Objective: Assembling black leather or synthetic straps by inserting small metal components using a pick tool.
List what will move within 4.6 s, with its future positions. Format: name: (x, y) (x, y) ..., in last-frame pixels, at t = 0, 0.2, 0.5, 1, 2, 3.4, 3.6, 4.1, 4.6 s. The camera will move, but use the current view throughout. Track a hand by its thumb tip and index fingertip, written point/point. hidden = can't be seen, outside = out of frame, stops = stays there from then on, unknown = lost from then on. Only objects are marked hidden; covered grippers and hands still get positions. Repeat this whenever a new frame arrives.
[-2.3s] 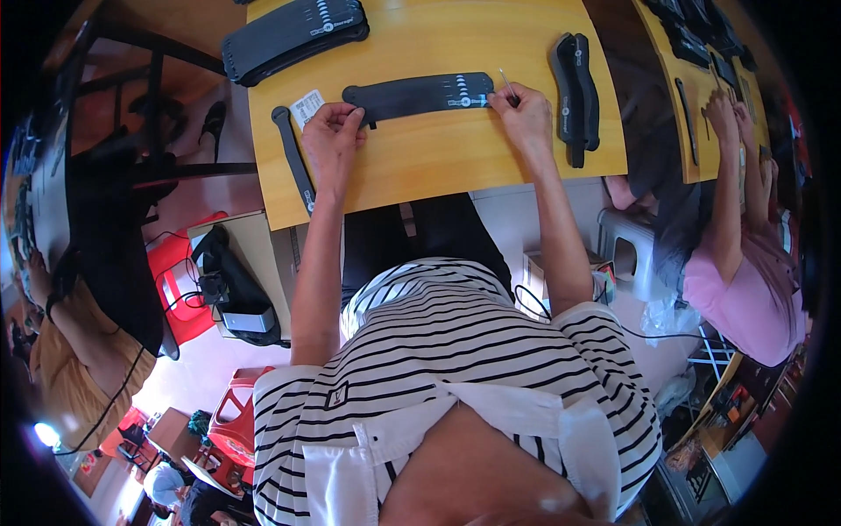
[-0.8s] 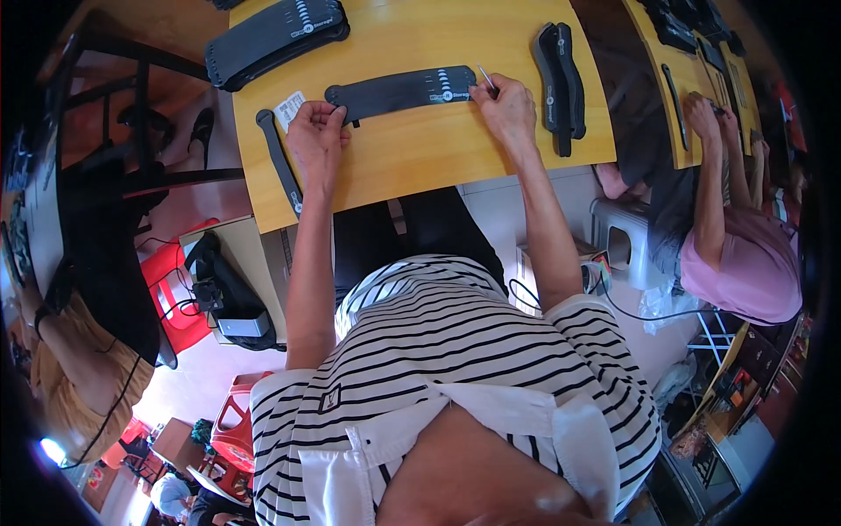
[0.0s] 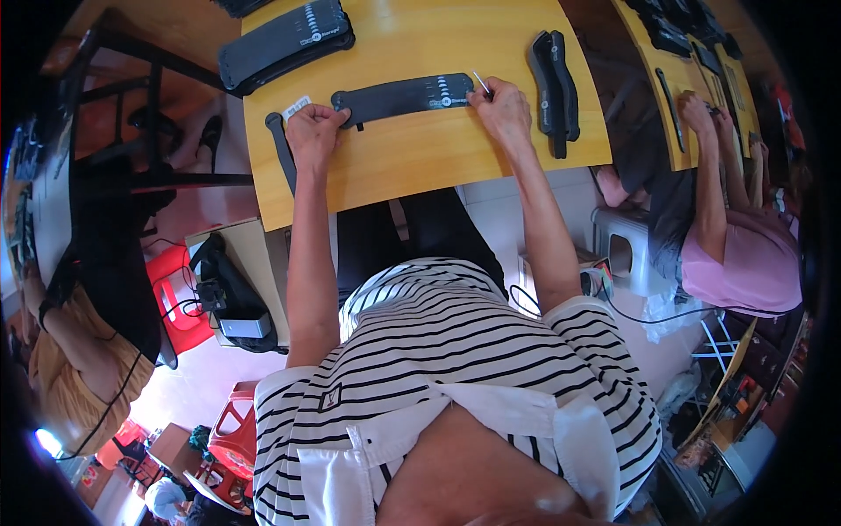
pick tool with yellow and black handle: (488, 92) (485, 91) (489, 60) (502, 86) hidden (384, 210) hidden hidden hidden
black strap with white logo: (284, 158) (284, 158) (284, 158) (284, 158) (302, 180) (264, 182) (265, 187) (276, 203) (272, 168)
left hand: (343, 113)/(334, 119) (339, 111)/(330, 118) (368, 100)/(344, 84) (407, 112)/(368, 73) (317, 179)/(314, 171) (311, 175)/(330, 162) (322, 174)/(330, 163) (345, 167)/(337, 159) (356, 171)/(354, 164)
right hand: (472, 95)/(481, 99) (475, 92)/(483, 94) (477, 66)/(484, 69) (440, 60)/(454, 53) (395, 157)/(397, 149) (393, 213)/(358, 185) (401, 210)/(363, 183) (400, 196)/(367, 166) (424, 189)/(373, 180)

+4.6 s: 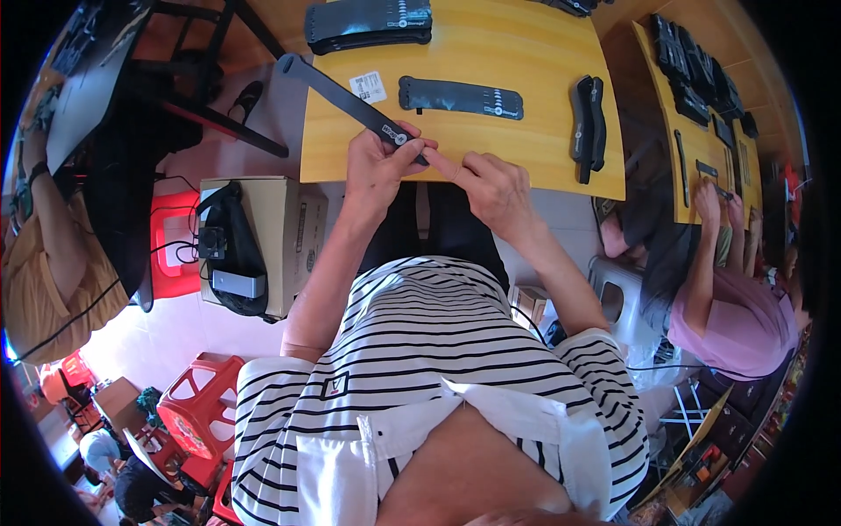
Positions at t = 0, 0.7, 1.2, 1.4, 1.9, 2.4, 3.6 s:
pick tool with yellow and black handle: hidden hidden hidden hidden (434, 183) (435, 196) (477, 197)
black strap with white logo: (351, 105) (363, 103) (351, 116) (350, 115) (366, 110) (382, 128) (441, 191)
left hand: (419, 138)/(417, 133) (419, 140)/(416, 134) (422, 156)/(410, 169) (413, 167)/(401, 175) (413, 171)/(400, 190) (406, 178)/(398, 218) (437, 208)/(416, 251)
right hand: (471, 174)/(433, 149) (467, 174)/(430, 150) (441, 176)/(419, 146) (437, 177)/(413, 152) (440, 188)/(417, 161) (439, 199)/(422, 185) (455, 213)/(459, 230)

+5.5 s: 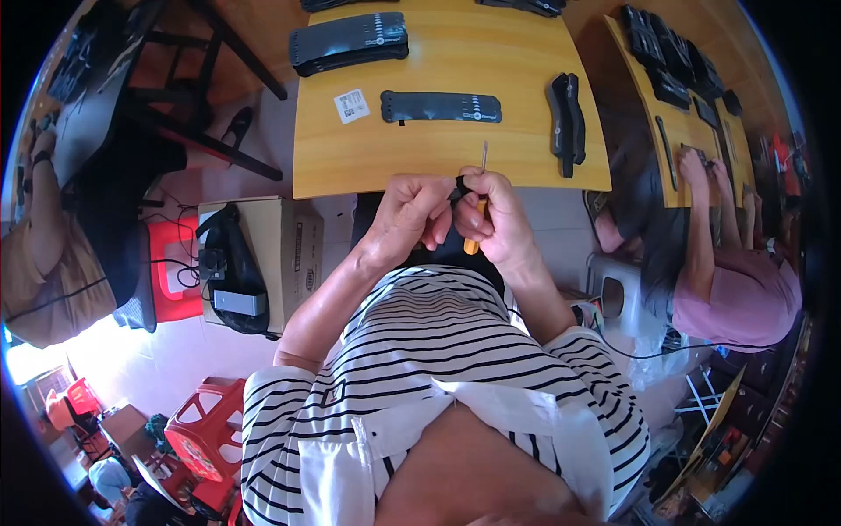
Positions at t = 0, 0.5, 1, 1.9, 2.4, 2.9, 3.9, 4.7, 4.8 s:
pick tool with yellow and black handle: (481, 201) (630, 139) (646, 94) (518, 183) (531, 145) (510, 130) (396, 89) (467, 136) (482, 139)
black strap with white logo: (461, 185) (596, 106) (596, 40) (418, 177) (444, 130) (437, 122) (332, 104) (391, 113) (403, 121)
black strap with white logo: (455, 196) (382, 175) (311, 130) (326, 124) stops
left hand: (448, 176)/(431, 220) (268, 193)/(274, 229) (295, 175)/(316, 189) (420, 157)/(437, 161) (379, 135)/(388, 128) (407, 124)/(410, 92) (333, 89)/(357, 98) (371, 120)/(377, 76) (382, 123)/(389, 81)
right hand: (470, 176)/(475, 202) (656, 123)/(654, 138) (629, 71)/(626, 69) (487, 189)/(480, 173) (505, 148)/(506, 144) (486, 138)/(487, 132) (409, 98)/(411, 93) (447, 100)/(431, 118) (453, 127)/(443, 141)

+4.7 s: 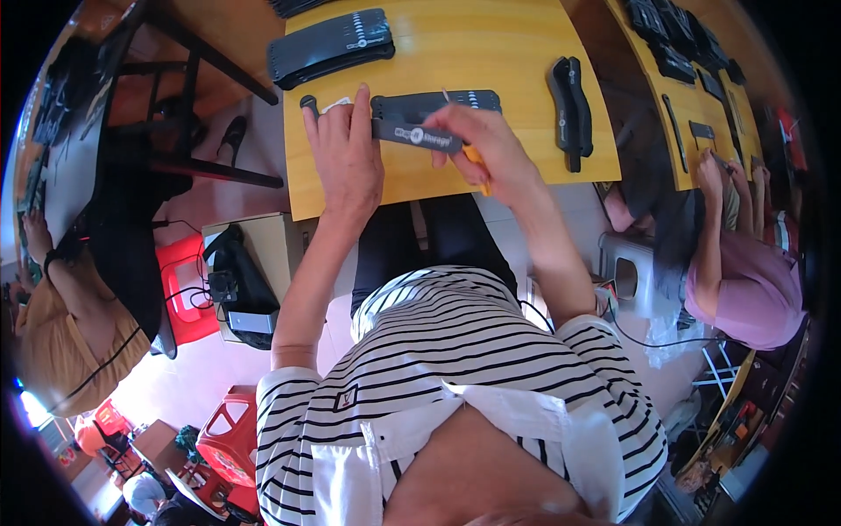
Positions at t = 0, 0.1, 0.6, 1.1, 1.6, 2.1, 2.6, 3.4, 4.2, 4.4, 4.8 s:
pick tool with yellow and black handle: (469, 150) (485, 152) (529, 178) (537, 142) (526, 123) (523, 123) stops
black strap with white logo: (384, 129) (398, 137) (438, 186) (442, 143) (438, 122) stops
left hand: (364, 135)/(365, 88) (376, 137)/(378, 92) (423, 193)/(420, 183) (390, 144)/(390, 143) (380, 124)/(379, 123) stops
right hand: (444, 112)/(428, 132) (453, 142)/(443, 156) (501, 178)/(498, 182) (508, 140)/(509, 142) (501, 122)/(503, 124) stops

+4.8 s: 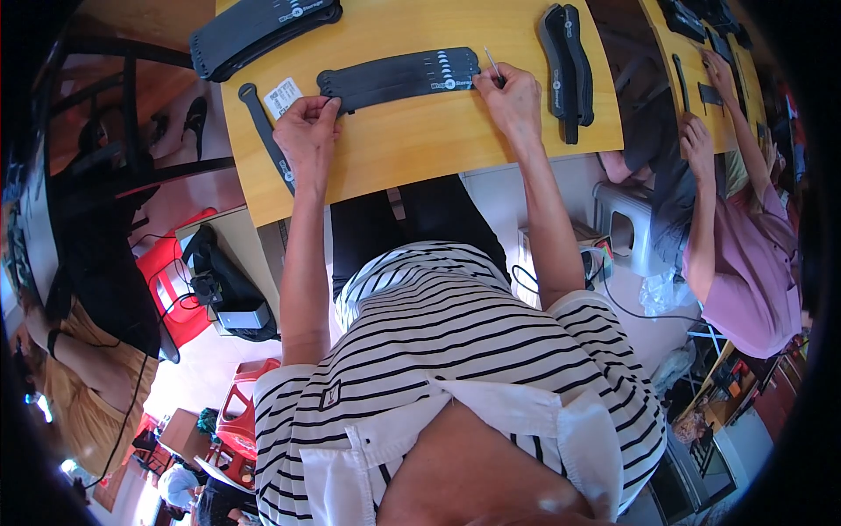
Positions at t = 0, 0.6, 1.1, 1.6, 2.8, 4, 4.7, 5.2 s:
pick tool with yellow and black handle: (499, 79) (496, 77) (494, 72) (531, 88) (525, 85) (539, 92) (394, 199) (418, 211)
black strap with white logo: (265, 135) (265, 135) (265, 135) (265, 135) (265, 135) (277, 142) (289, 171) (280, 180)
left hand: (335, 99)/(331, 102) (336, 96)/(330, 102) (335, 97)/(323, 100) (182, 175)/(160, 151) (130, 235)/(104, 188) (299, 157)/(285, 157) (332, 175)/(337, 164) (303, 179)/(329, 167)
right hand: (480, 77)/(484, 83) (480, 74)/(484, 79) (477, 72)/(486, 77) (505, 72)/(508, 74) (501, 75)/(504, 77) (509, 76)/(509, 74) (355, 196)/(356, 183) (396, 182)/(369, 164)

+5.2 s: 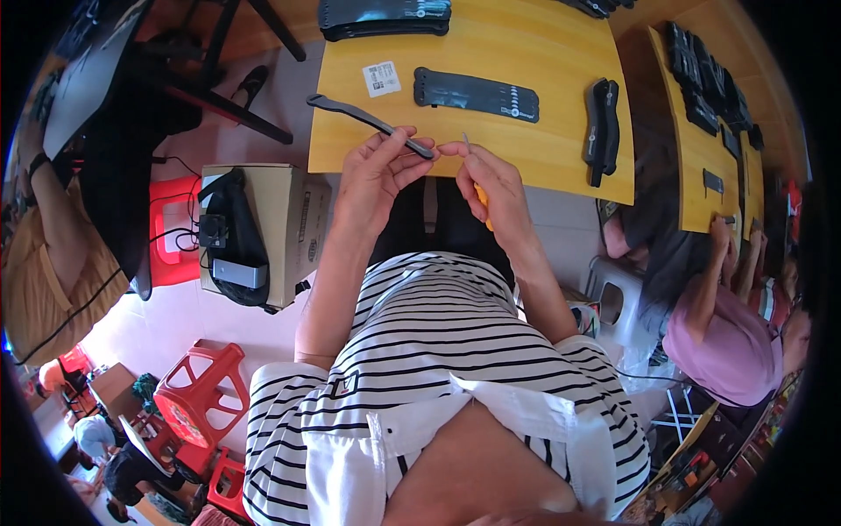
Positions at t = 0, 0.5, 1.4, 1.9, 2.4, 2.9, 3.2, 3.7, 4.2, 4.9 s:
pick tool with yellow and black handle: (478, 188) (460, 184) (464, 196) (477, 211) (476, 212) (471, 190) (473, 191) (464, 188) (458, 194) (437, 189)
black strap with white logo: (373, 122) (387, 125) (375, 122) (384, 116) (381, 118) (380, 116) (380, 115) (380, 102) (423, 100) (372, 104)
left hand: (395, 128)/(413, 132) (402, 134)/(422, 135) (406, 139)/(419, 132) (413, 141)/(429, 134) (414, 146)/(430, 134) (420, 151)/(433, 140) (422, 155)/(435, 146) (434, 166)/(439, 154) (442, 176)/(439, 172) (425, 160)/(422, 159)
right hand: (471, 156)/(449, 140) (459, 187)/(442, 146) (466, 195)/(447, 157) (467, 189)/(445, 155) (469, 191)/(449, 154) (474, 196)/(458, 159) (475, 197)/(460, 166) (478, 200)/(462, 176) (482, 200)/(467, 196) (442, 196)/(430, 195)

